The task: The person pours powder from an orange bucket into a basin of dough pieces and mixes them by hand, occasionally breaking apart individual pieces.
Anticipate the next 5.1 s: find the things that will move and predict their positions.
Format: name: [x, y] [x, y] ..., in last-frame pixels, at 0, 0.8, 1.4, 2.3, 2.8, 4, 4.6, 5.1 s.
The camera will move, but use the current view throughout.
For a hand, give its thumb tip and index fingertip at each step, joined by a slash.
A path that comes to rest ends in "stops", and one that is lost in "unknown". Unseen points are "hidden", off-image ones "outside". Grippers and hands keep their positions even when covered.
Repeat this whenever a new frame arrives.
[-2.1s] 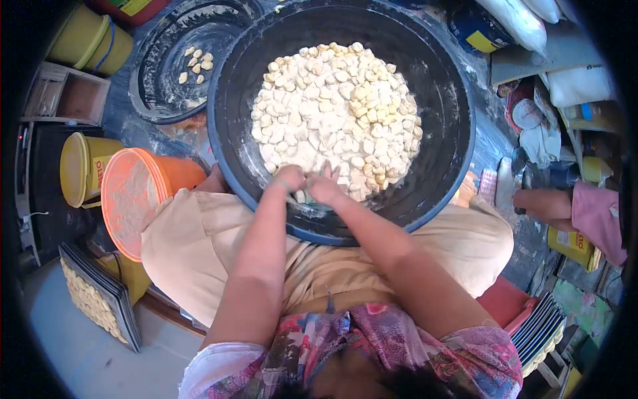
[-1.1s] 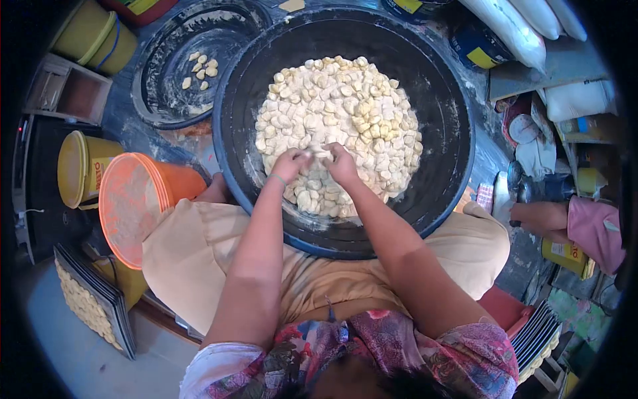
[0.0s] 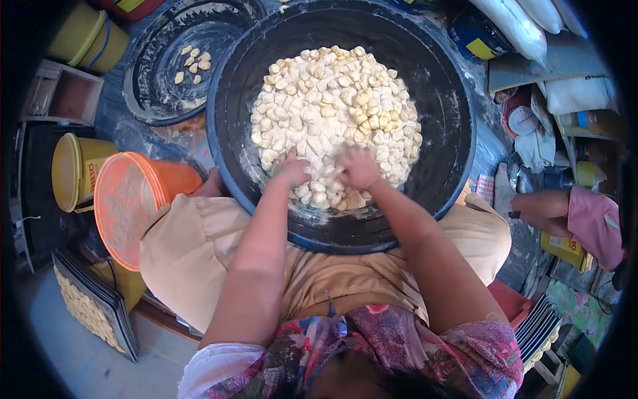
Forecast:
pale dough piece: hidden hidden hidden hidden hidden [321, 166] [351, 129] [366, 123]
left hand: [312, 176]/[306, 162] [323, 155]/[324, 147] [303, 152]/[302, 151] [303, 150]/[302, 142] [313, 166]/[310, 158] [320, 152]/[316, 147] [309, 126]/[303, 116] [316, 135]/[319, 132]
right hand: [333, 178]/[333, 157] [331, 151]/[329, 139] [327, 176]/[330, 160] [330, 169]/[332, 156] [323, 166]/[317, 152] [323, 172]/[323, 157] [358, 135]/[359, 122] [363, 126]/[365, 118]

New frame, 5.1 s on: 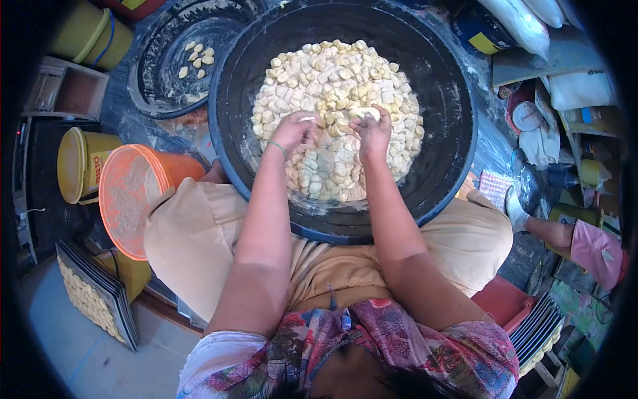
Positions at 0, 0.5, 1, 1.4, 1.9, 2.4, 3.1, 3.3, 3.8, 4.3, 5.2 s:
handful of floured dough pieces: hidden hidden [310, 183] [315, 159] [182, 15] [184, 49] stops
left hand: [315, 125]/[318, 122] [311, 164]/[300, 148] [303, 188]/[298, 161] [305, 170]/[305, 153] [138, 17]/[123, 13] [301, 136]/[294, 123] [303, 178]/[294, 163] [293, 156]/[288, 151] [296, 166]/[294, 151] [308, 180]/[307, 171] [312, 133]/[317, 124]
right hand: [362, 116]/[363, 108] [313, 185]/[316, 168] [315, 202]/[318, 166] [317, 173]/[317, 150] [185, 0]/outside [299, 191]/[294, 176] [322, 168]/[329, 151] [300, 180]/[317, 164] [306, 193]/[316, 171] [333, 166]/[331, 157] [329, 132]/[328, 117]

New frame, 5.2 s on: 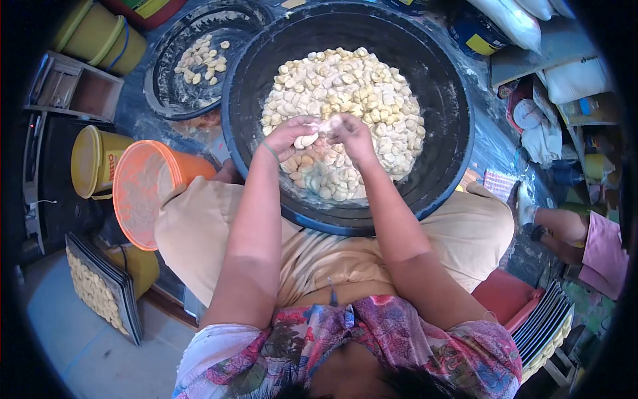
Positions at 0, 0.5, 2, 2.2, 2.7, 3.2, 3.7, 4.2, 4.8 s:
left hand: [315, 127]/[321, 120] [307, 132]/[319, 119] [305, 167]/[306, 161] [309, 162]/[308, 160] [324, 166]/[328, 161] [329, 124]/[337, 127] [332, 122]/[333, 111] [330, 117]/[337, 109] [325, 118]/[333, 116]
right hand: [331, 127]/[331, 115] [326, 126]/[324, 118] [324, 175]/[326, 157] [324, 177]/[329, 157] [328, 192]/[326, 175] [345, 133]/[345, 125] [342, 130]/[340, 114] [360, 116]/[355, 103] [358, 108]/[358, 105]

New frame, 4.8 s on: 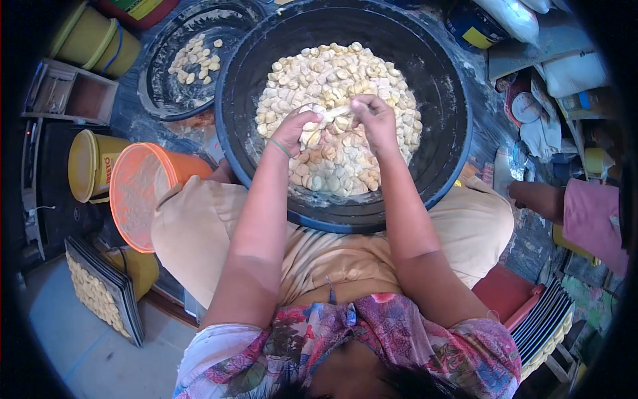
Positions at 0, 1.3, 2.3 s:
clump of stuck dough pieces: [319, 120] [317, 133] [319, 122]
left hand: [319, 115]/[326, 112] [315, 99]/[330, 118] [317, 122]/[319, 108]
right hand: [352, 104]/[351, 101] [323, 129]/[325, 113] [328, 128]/[328, 117]

